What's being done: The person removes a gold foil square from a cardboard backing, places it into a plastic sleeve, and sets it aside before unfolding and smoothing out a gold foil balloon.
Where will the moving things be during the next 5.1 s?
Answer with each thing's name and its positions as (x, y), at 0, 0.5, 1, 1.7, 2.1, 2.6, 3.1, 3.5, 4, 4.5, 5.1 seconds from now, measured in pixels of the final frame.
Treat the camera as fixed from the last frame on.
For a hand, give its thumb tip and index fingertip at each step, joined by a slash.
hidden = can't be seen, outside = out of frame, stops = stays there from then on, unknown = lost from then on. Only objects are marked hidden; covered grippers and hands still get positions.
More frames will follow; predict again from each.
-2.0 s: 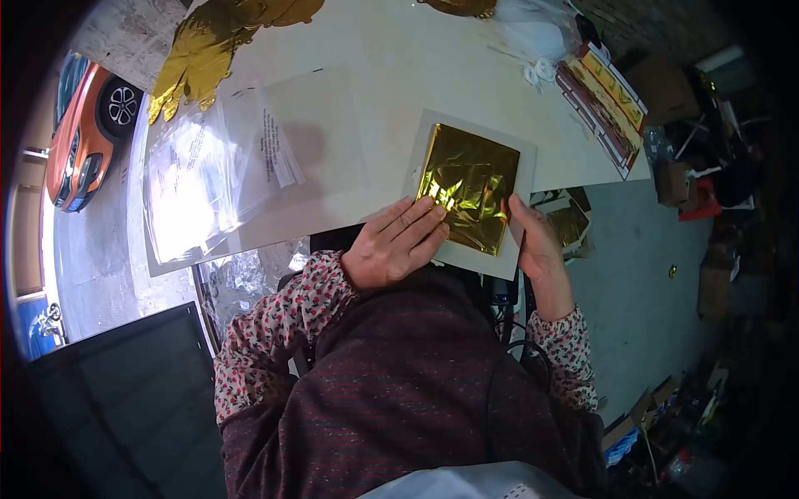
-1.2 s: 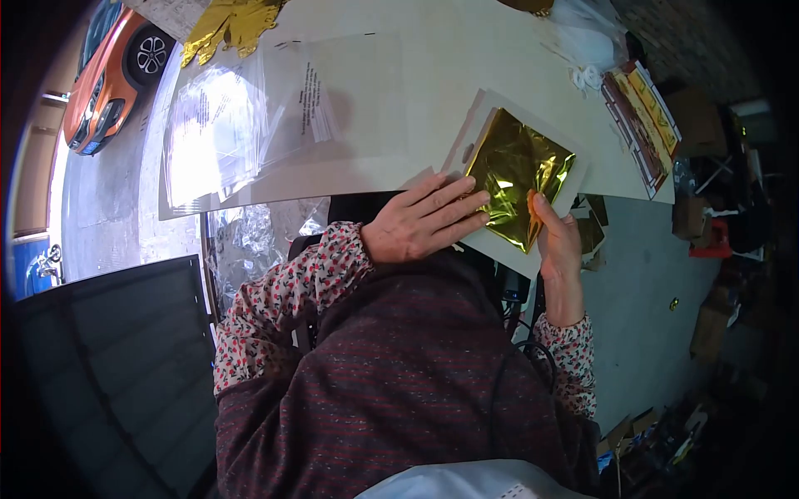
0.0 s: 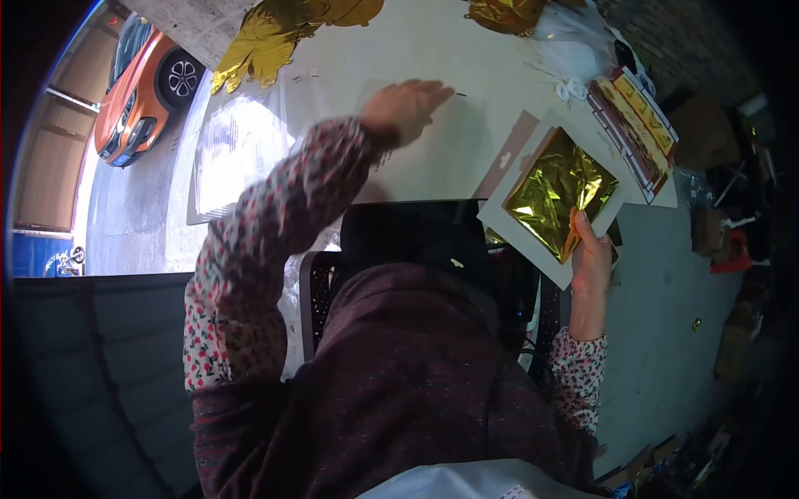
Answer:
folded gold foil on cardboard backing: (562, 195) (567, 193) (591, 187) (559, 201) (544, 208) (536, 208) (530, 207) (526, 207) (521, 207) (524, 207) (514, 207)
clear plastic sleeve with printed warning: (412, 143) (422, 174) (435, 184) (439, 185) (438, 179) (430, 181) (421, 184) (413, 184) (410, 182) (408, 183) (403, 185)
left hand: (426, 115)/(449, 84) (451, 140)/(446, 130) (462, 170)/(453, 166) (483, 151)/(473, 152) (488, 136)/(480, 138) (482, 138)/(486, 135) (473, 141)/(483, 133) (467, 136)/(478, 129) (473, 137)/(476, 130) (466, 130)/(476, 117) (466, 137)/(480, 119)
right hand: (580, 214)/(580, 204) (585, 214)/(587, 203) (607, 214)/(609, 202) (578, 224)/(575, 214) (564, 229)/(562, 219) (556, 227)/(554, 215) (553, 224)/(551, 211) (548, 224)/(546, 212) (545, 223)/(542, 212) (546, 222)/(543, 212) (537, 223)/(534, 215)

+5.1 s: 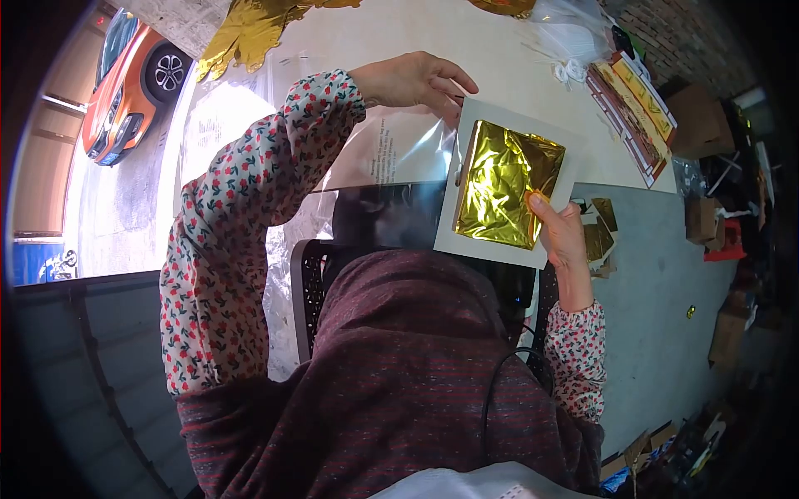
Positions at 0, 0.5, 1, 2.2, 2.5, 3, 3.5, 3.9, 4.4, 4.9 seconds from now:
clear plastic sleeve with printed warning: (393, 162) (392, 163) (392, 166) (395, 172) (390, 171) (394, 167) (407, 155) (408, 151) (412, 161) (416, 155)
left hand: (458, 111)/(472, 93) (451, 100)/(467, 81) (447, 106)/(476, 89) (452, 120)/(457, 120) (439, 116)/(448, 117) (443, 119)/(455, 119) (416, 254)/(413, 250) (428, 216)/(438, 223) (424, 222)/(427, 218) (453, 144)/(487, 119)

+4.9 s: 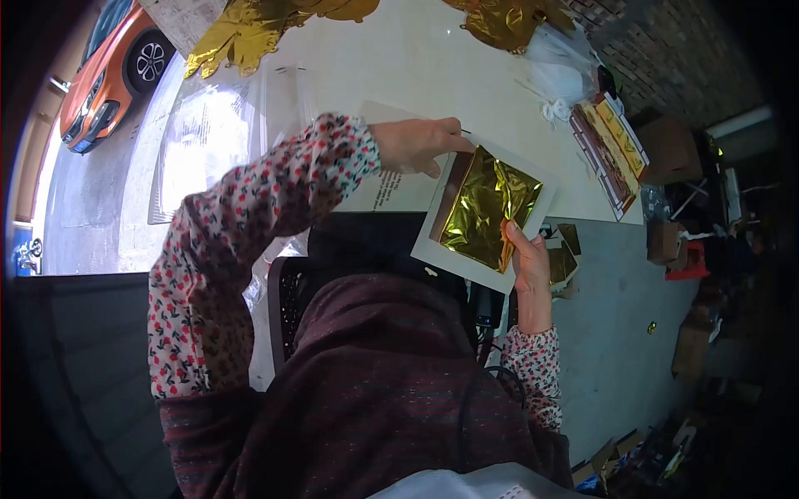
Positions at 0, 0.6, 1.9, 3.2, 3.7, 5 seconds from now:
folded gold foil on cardboard backing: (489, 208) (486, 211) (487, 215) (483, 220) (471, 215) (454, 177)
clear plastic sleeve with printed warning: (397, 185) (388, 186) (393, 186) (391, 194) (393, 194) (406, 167)
left hand: (433, 175)/(469, 153) (427, 176)/(451, 163) (426, 181)/(434, 168) (439, 195)/(440, 191) (434, 199)/(443, 189) (448, 230)/(455, 144)
right hand: (509, 223)/(508, 212) (507, 225)/(505, 216) (506, 229)/(502, 227) (504, 230)/(498, 227) (492, 222)/(487, 225) (473, 182)/(469, 181)

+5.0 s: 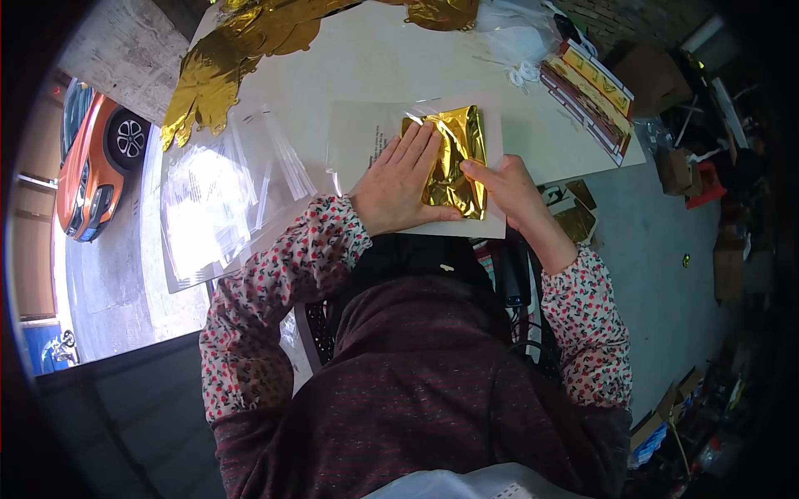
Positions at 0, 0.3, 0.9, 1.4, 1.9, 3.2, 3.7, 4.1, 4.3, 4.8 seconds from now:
clear plastic sleeve with printed warning: (393, 168) (393, 167) (407, 162) (404, 165) (409, 154) (389, 158) stops
left hand: (452, 218)/(434, 132) (453, 220)/(432, 134) (449, 218)/(439, 134) (435, 207)/(432, 146) (447, 211)/(432, 127) (451, 213)/(428, 125) unknown
right hand: (462, 163)/(459, 164) (458, 158)/(461, 175) (487, 188)/(478, 176) (441, 216)/(469, 160) (454, 181)/(469, 136) (460, 116)/(458, 116) (455, 127)/(452, 121) (456, 131)/(457, 126) (458, 131)/(455, 125) (450, 125)/(457, 124)

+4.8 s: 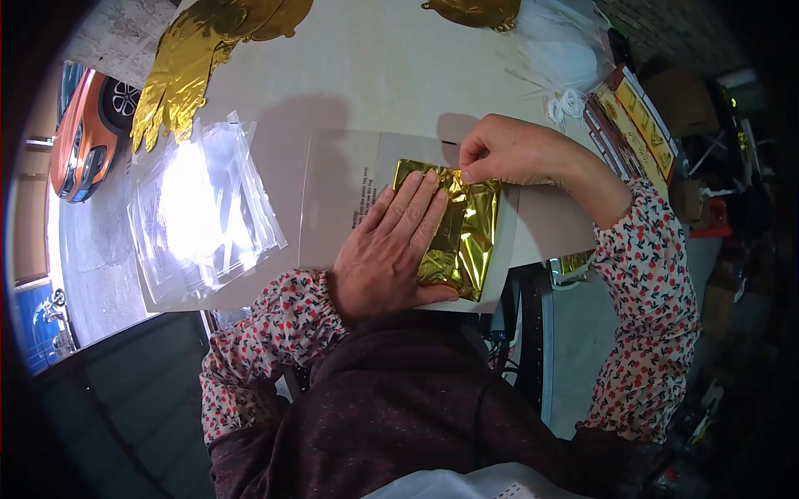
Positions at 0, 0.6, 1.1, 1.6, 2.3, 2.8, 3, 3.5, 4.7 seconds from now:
folded gold foil on cardboard backing: (444, 228) (442, 229) (446, 228) (443, 232) (438, 229) (441, 228) (440, 232) (442, 234) (424, 227)
clear plastic sleeve with printed warning: (385, 217) (384, 217) (388, 216) (384, 219) (385, 215) (382, 220) (380, 224) (387, 220) (407, 217)
left hand: (452, 296)/(440, 192) (450, 295)/(440, 193) (454, 295)/(446, 191) (450, 296)/(441, 195) (450, 295)/(440, 191) (448, 286)/(439, 190) (447, 288)/(439, 191) (445, 293)/(439, 197) (426, 228)/(435, 174)
right hand: (467, 179)/(476, 175) (468, 166)/(475, 169) (474, 172)/(484, 164) (486, 171)/(509, 162) (463, 246)/(469, 170) (485, 219)/(503, 157) (515, 276)/(526, 268) (474, 276)/(470, 276) (436, 277)/(433, 279)

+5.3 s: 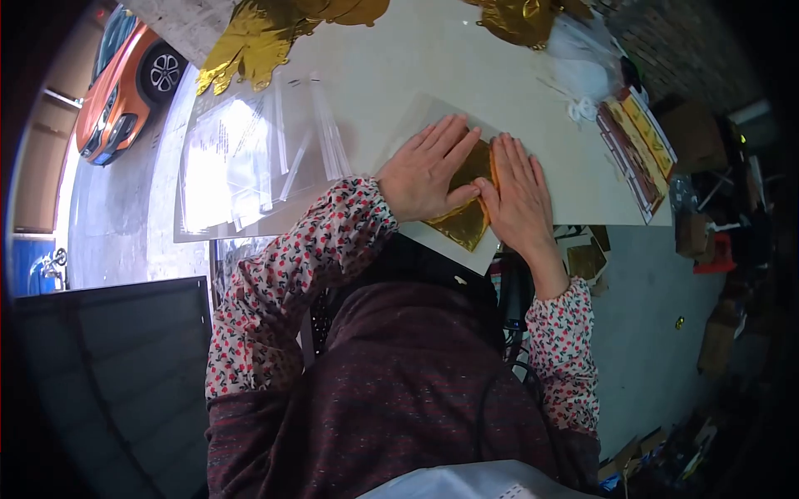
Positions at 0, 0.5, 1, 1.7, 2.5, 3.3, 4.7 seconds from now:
folded gold foil on cardboard backing: (464, 187) (450, 185) (458, 187) (467, 245) (467, 231) (467, 235) (465, 213)
clear plastic sleeve with printed warning: (447, 177) (436, 179) (450, 183) (465, 238) (463, 232) (464, 239) (462, 223)
left hand: (473, 187)/(473, 126) (413, 263)/(407, 229) (454, 243)/(469, 245) (416, 285)/(429, 269) (417, 282)/(423, 253) (393, 276)/(417, 263) (412, 273)/(418, 268)
right hand: (480, 180)/(501, 139) (480, 178)/(504, 139) (487, 192)/(524, 163) (523, 275)/(519, 268) (525, 270)/(518, 256) (529, 270)/(514, 267) (515, 260)/(509, 257)

